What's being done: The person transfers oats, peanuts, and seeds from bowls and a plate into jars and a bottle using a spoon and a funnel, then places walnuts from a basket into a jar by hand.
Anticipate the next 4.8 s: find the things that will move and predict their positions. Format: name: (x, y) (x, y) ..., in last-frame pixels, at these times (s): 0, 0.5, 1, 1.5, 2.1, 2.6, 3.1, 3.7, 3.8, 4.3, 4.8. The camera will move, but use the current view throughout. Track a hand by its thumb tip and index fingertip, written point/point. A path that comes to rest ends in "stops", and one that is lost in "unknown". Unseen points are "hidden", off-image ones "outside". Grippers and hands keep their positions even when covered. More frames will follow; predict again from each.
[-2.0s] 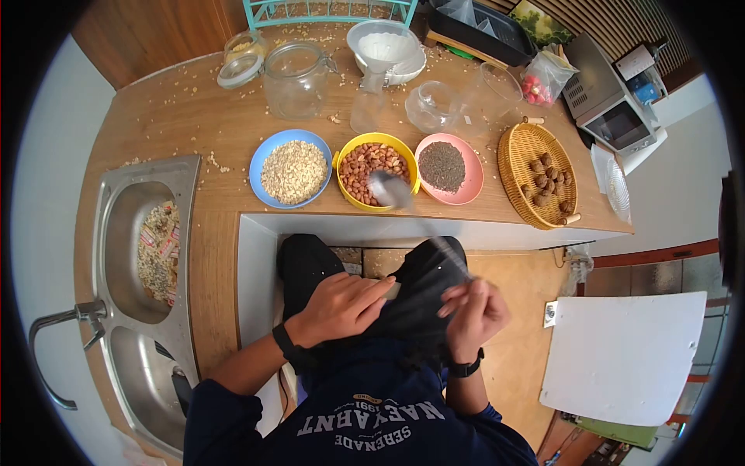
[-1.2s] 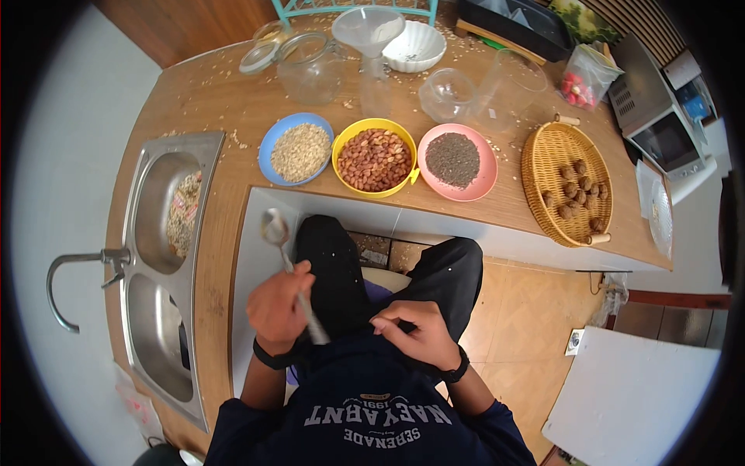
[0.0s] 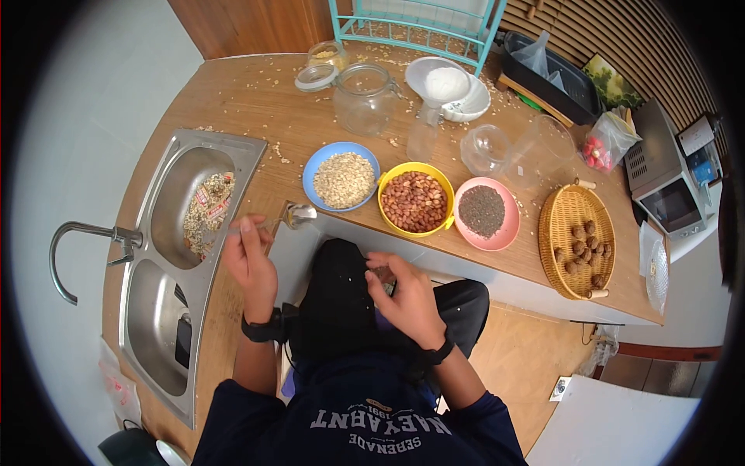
long metal spoon: (270, 223) hidden hidden hidden hidden (241, 218) (355, 251) (322, 237) (322, 237) (287, 220) (285, 212)
large glass jar with hinged lid: (364, 99) (364, 99) (335, 101) (331, 133) (349, 156) stops
blue bowl of oats: (341, 177) (341, 177) (337, 173) (344, 250) (383, 268) (393, 268) (409, 275) (396, 245) (394, 242) (366, 230) (366, 230)
left hand: (245, 222)/(259, 221) (357, 112)/(354, 94) (325, 103)/(309, 101) (328, 152)/(316, 139) (340, 178)/(332, 155) (222, 210)/(280, 187) (353, 234)/(358, 236) (310, 233)/(316, 253) (308, 230)/(319, 252) (266, 208)/(278, 236) (262, 199)/(269, 225)
right hand: (371, 277)/(376, 257) (341, 223)/(357, 212) (334, 197)/(366, 187) (366, 281)/(381, 242) (403, 300)/(420, 264) (418, 300)/(428, 264) (426, 309)/(447, 269) (418, 279)/(437, 243) (414, 273)/(435, 239) (384, 263)/(408, 227) (388, 261)/(405, 231)

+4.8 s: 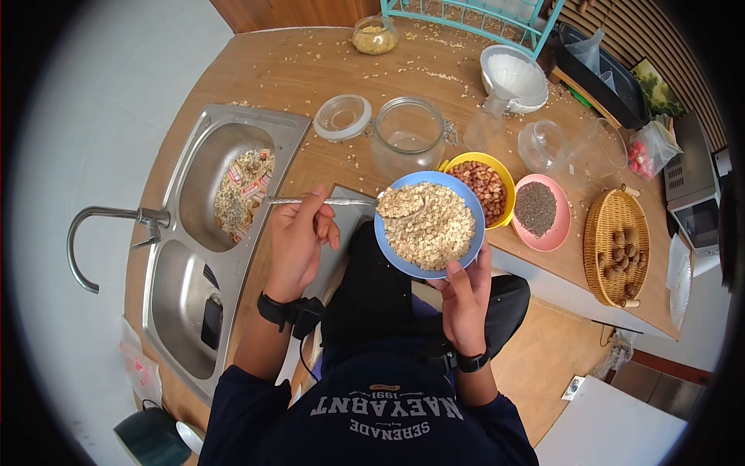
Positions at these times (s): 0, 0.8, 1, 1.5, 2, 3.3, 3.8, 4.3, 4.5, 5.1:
long metal spoon: (343, 202) (368, 132) (355, 144) (367, 218) (372, 207) (360, 158) (388, 231) (374, 221) (359, 212) (366, 177)
blue bowl of oats: (430, 225) (435, 232) (431, 235) (437, 229) (437, 223) (439, 228) (449, 225) (447, 224) (443, 221) (440, 217)
left hand: (317, 186)/(324, 216) (369, 128)/(364, 133) (329, 151)/(342, 158) (355, 215)/(364, 232) (348, 194)/(362, 218) (346, 165)/(355, 169) (376, 222)/(385, 244) (345, 204)/(359, 234) (325, 198)/(340, 227) (330, 164)/(348, 191)
right hand: (453, 260)/(468, 228) (469, 263)/(476, 231) (471, 261)/(472, 231) (485, 253)/(479, 227) (477, 250)/(482, 223) (473, 259)/(480, 231) (478, 261)/(493, 230) (472, 261)/(490, 231) (469, 260)/(487, 229) (461, 257)/(484, 226)

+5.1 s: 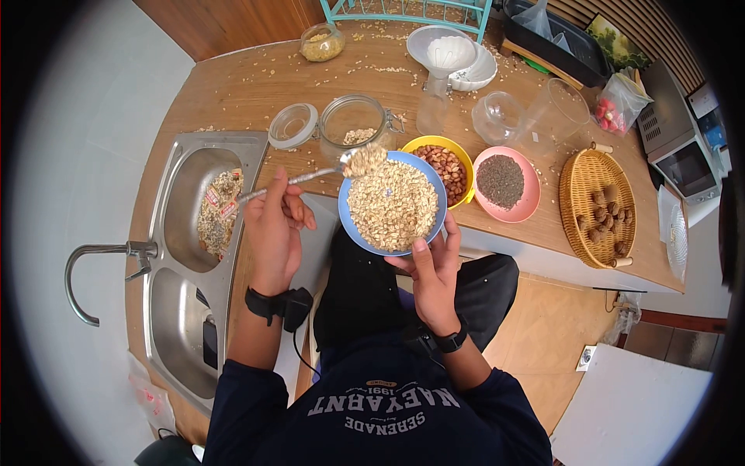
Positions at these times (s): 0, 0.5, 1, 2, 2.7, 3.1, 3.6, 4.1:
long metal spoon: (312, 176) (278, 151) (283, 113) (270, 75) (270, 95) (319, 218) (328, 248) (319, 265)
blue bowl of oats: (392, 203) (392, 207) (397, 216) (395, 223) (396, 222) (400, 226) stops
left hand: (277, 170)/(297, 192) (246, 148)/(261, 167) (249, 114)/(264, 132) (237, 70)/(245, 93) (268, 82)/(270, 119) (311, 214)/(312, 230) (323, 259)/(327, 255) (315, 267)/(321, 262)
right hand: (418, 239)/(441, 205) (420, 243)/(439, 207) (426, 251)/(445, 217) (426, 256)/(440, 223) (422, 258)/(445, 224) (416, 266)/(454, 229) stops

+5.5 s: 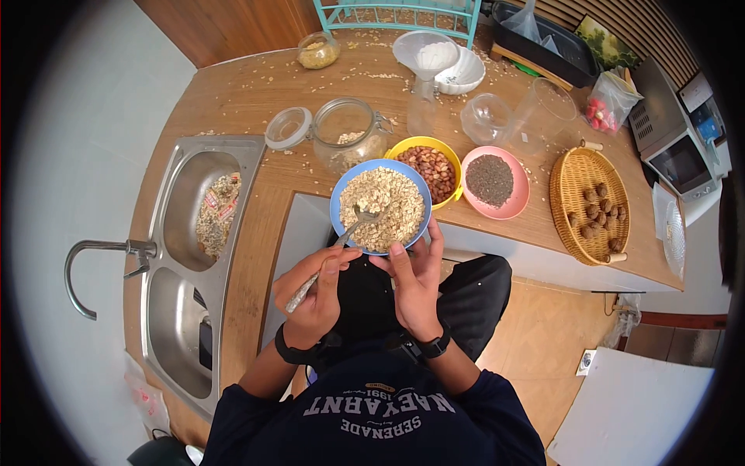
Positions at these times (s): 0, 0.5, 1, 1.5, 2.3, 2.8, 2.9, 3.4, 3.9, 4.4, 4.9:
long metal spoon: (334, 247) (342, 244) (327, 227) (332, 222) (318, 124) (327, 220) (332, 220) (362, 234) (331, 223) (309, 220) (314, 212)
blue bowl of oats: (381, 207) (370, 211) (368, 204) (374, 203) (373, 213) (408, 217) (411, 219) (416, 221) (387, 211) (375, 210) (372, 207)
left hand: (331, 259)/(338, 246) (340, 258)/(343, 247) (330, 234)/(333, 226) (333, 239)/(334, 230) (317, 116)/(308, 127) (315, 230)/(321, 219) (324, 231)/(328, 217) (350, 234)/(360, 232) (308, 222)/(320, 221) (284, 220)/(296, 217) (291, 212)/(302, 212)
right hand: (396, 245)/(424, 212) (383, 249)/(414, 215) (379, 247)/(412, 213) (382, 246)/(421, 213) (385, 252)/(415, 219) (433, 247)/(453, 214) (438, 251)/(458, 214) (446, 251)/(459, 217) (419, 236)/(431, 203) (407, 233)/(420, 203) (403, 230)/(418, 199)

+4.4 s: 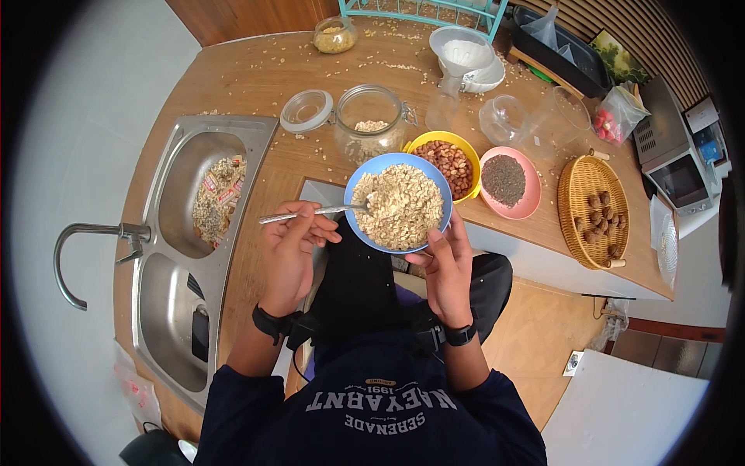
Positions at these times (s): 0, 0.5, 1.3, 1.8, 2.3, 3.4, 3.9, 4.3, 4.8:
long metal spoon: (331, 210) (335, 201) (314, 117) (365, 211) (342, 200) (321, 127) (331, 145) (364, 215) (357, 201)
blue bowl of oats: (398, 203) (396, 199) (417, 203) (425, 223) (410, 208) (421, 196) (431, 201) (435, 204) (421, 203)
left hand: (304, 208)/(316, 205) (310, 200)/(321, 200) (305, 125)/(305, 116) (348, 216)/(353, 212) (312, 196)/(323, 194) (284, 124)/(296, 125) (327, 155)/(331, 140) (354, 226)/(358, 217) (331, 198)/(343, 196)
right hand: (432, 229)/(442, 198) (428, 225)/(440, 194) (445, 233)/(461, 198) (452, 252)/(467, 214) (441, 235)/(452, 207) (448, 227)/(461, 204) (456, 233)/(470, 209) (461, 236)/(475, 212) (449, 237)/(462, 212)

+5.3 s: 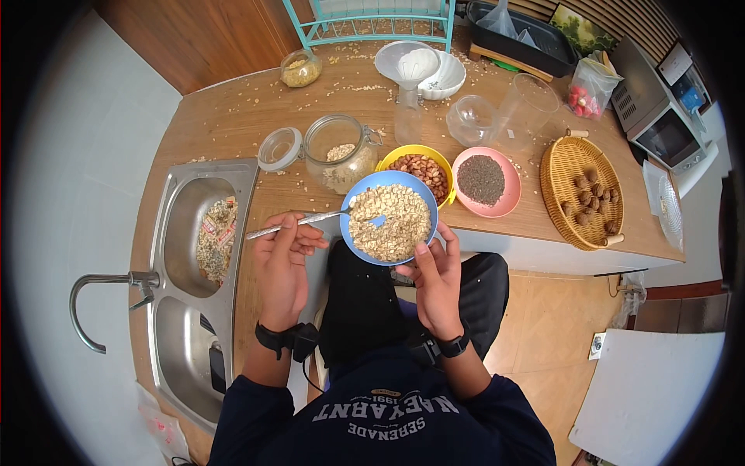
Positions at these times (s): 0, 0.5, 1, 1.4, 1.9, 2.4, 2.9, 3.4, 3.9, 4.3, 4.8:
long metal spoon: (314, 219) (311, 194) (297, 151) (316, 222) (356, 239) (344, 239) (313, 226) (301, 217) (296, 196) (302, 157) (373, 234)
blue bowl of oats: (389, 218) (389, 213) (403, 219) (403, 224) (405, 234) (395, 229) (377, 228) (368, 224) (375, 215) (389, 218) (416, 232)
left hand: (289, 218)/(303, 216) (270, 194)/(286, 192) (274, 155)/(277, 150) (286, 246)/(290, 225) (344, 244)/(347, 232) (317, 237)/(332, 236) (283, 224)/(298, 222) (269, 218)/(281, 213) (259, 194)/(271, 191) (288, 162)/(291, 155) (361, 247)/(370, 238)
right hand: (418, 245)/(432, 218) (418, 243)/(433, 216) (432, 250)/(447, 222) (430, 254)/(445, 227) (435, 262)/(448, 233) (428, 256)/(440, 229) (411, 251)/(421, 226) (402, 248)/(415, 221) (407, 241)/(419, 217) (419, 247)/(430, 221) (448, 261)/(456, 229)

